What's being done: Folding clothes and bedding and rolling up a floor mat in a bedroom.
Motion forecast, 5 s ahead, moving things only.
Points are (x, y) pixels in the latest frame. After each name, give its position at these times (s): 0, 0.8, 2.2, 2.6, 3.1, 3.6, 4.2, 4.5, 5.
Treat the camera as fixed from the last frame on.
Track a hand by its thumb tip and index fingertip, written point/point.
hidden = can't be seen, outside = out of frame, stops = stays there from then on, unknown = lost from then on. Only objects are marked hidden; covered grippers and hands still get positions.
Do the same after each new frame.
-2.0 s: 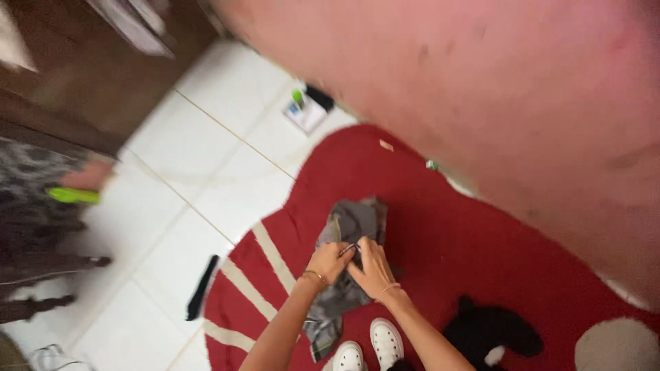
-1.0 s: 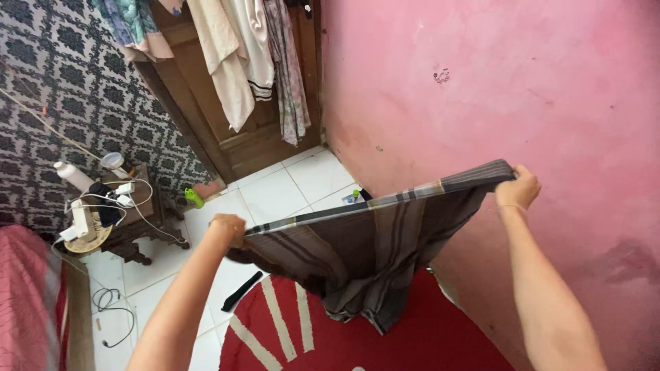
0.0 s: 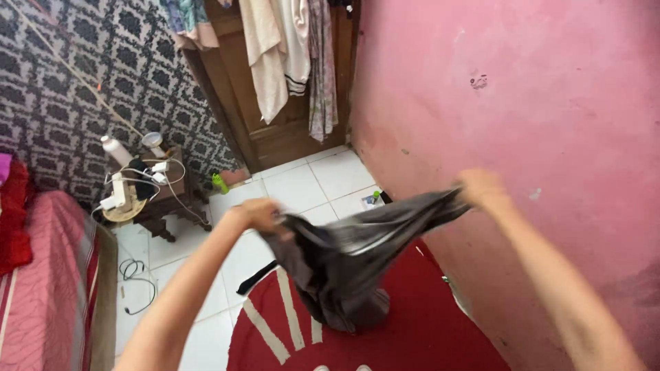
grey striped cloth: (345, 263) (341, 274) (353, 255) (351, 263) (334, 265) (326, 285) (340, 237) (351, 265) (343, 252)
left hand: (290, 239)/(270, 227) (154, 264)/(148, 257) (146, 202)/(147, 200) (133, 232)/(146, 217) (106, 242)/(105, 231) (190, 258)/(190, 258) (272, 164)/(267, 165) (360, 180)/(361, 179) (327, 156)/(329, 156)
right hand: (461, 195)/(458, 189) (520, 229)/(542, 219) (604, 204)/(606, 201) (593, 205)/(591, 208) (560, 183)/(566, 183) (466, 250)/(464, 249) (409, 174)/(410, 171) (365, 171)/(369, 175) (349, 169)/(345, 144)

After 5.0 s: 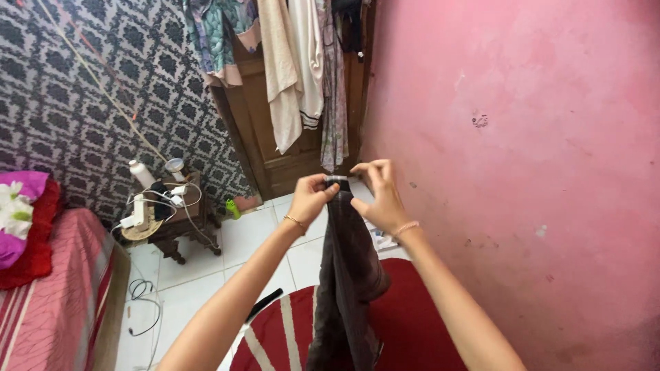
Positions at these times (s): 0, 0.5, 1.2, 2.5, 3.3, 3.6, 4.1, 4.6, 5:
grey striped cloth: (349, 278) (320, 270) (298, 249) (372, 233) (366, 213) (374, 203) (368, 199) (390, 260) (374, 294)
left hand: (338, 185)/(339, 185) (292, 155)/(291, 156) (238, 143)/(238, 144) (230, 134)/(238, 130) (374, 121)/(364, 109) (350, 177)/(352, 135) (286, 96)/(322, 90) (346, 239)/(358, 244) (329, 223)/(347, 233)
right hand: (357, 197)/(354, 174) (345, 255)/(344, 234) (393, 247)/(390, 242) (581, 175)/(583, 167) (398, 96)/(393, 96) (420, 99)/(414, 95) (393, 115)/(387, 112) (445, 142)/(443, 149) (432, 283)/(407, 288)

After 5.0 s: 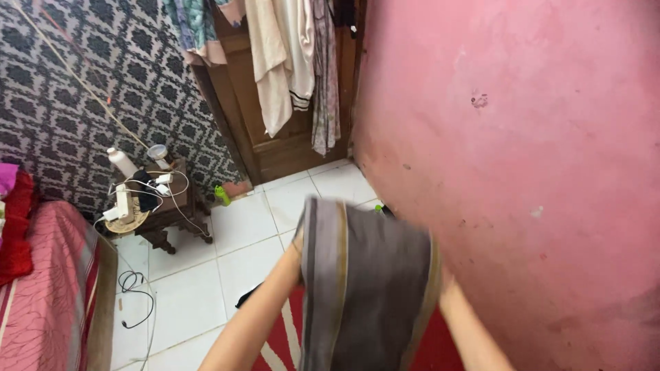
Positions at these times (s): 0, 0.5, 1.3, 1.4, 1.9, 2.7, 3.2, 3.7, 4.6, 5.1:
grey striped cloth: (369, 283) (357, 263) (357, 263) (355, 267) (271, 266) outside outside outside outside outside
left hand: (322, 214)/(341, 223) (301, 211)/(325, 214) (312, 214)/(327, 216) (323, 226)/(327, 226) (218, 232)/(224, 225) outside outside outside outside outside
right hand: (427, 269)/(402, 275) (435, 194)/(386, 218) (407, 204)/(383, 220) (404, 205)/(386, 215) (301, 222)/(296, 212) outside outside outside (24, 369)/(48, 345) outside

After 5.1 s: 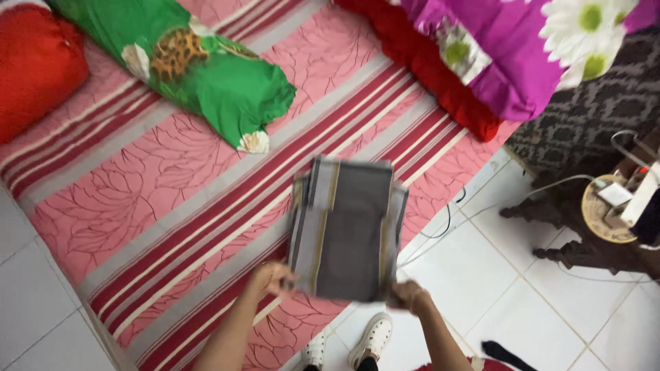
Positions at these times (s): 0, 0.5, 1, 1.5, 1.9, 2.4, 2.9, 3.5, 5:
grey striped cloth: (348, 232) (353, 193) (331, 222) outside hidden hidden hidden outside outside
left hand: (300, 274)/(297, 280) (322, 193)/(303, 196) (286, 234)/(285, 229) outside unknown
right hand: (390, 282)/(392, 288) (393, 208)/(403, 202) (361, 215)/(357, 215) outside unknown

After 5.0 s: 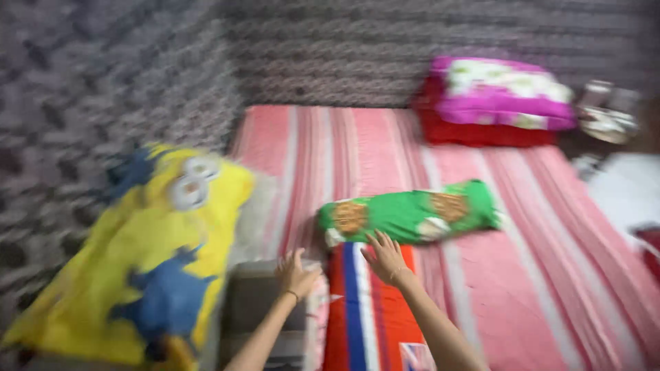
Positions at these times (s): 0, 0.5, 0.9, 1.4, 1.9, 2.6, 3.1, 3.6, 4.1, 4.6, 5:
left hand: (319, 269)/(301, 248) (631, 325)/(616, 286) outside outside outside outside outside outside outside outside outside
right hand: (362, 253)/(368, 233) outside outside outside outside outside outside outside outside outside outside

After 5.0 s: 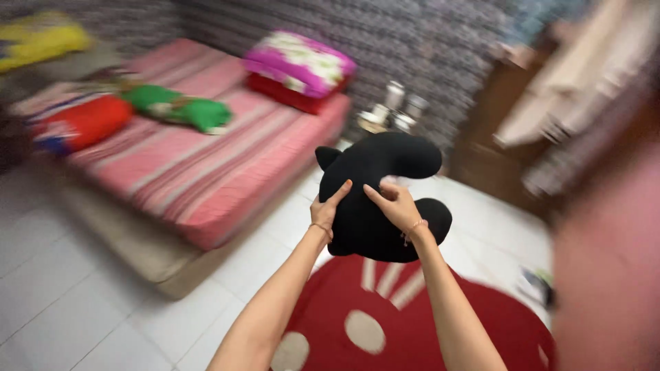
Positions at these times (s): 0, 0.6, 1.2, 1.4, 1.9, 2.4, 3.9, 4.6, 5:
black cat-ear neck pillow: (379, 198) (96, 193) outside outside outside outside hidden hidden hidden
left hand: (347, 185)/(341, 187) (53, 197)/(48, 212) outside outside outside outside (54, 129)/(62, 122) (165, 182)/(175, 177) (221, 204)/(230, 200)
right hand: (365, 191)/(385, 204) (75, 173)/(112, 183) outside outside outside outside (27, 137)/(40, 142) (111, 179)/(129, 184) (187, 212)/(206, 217)

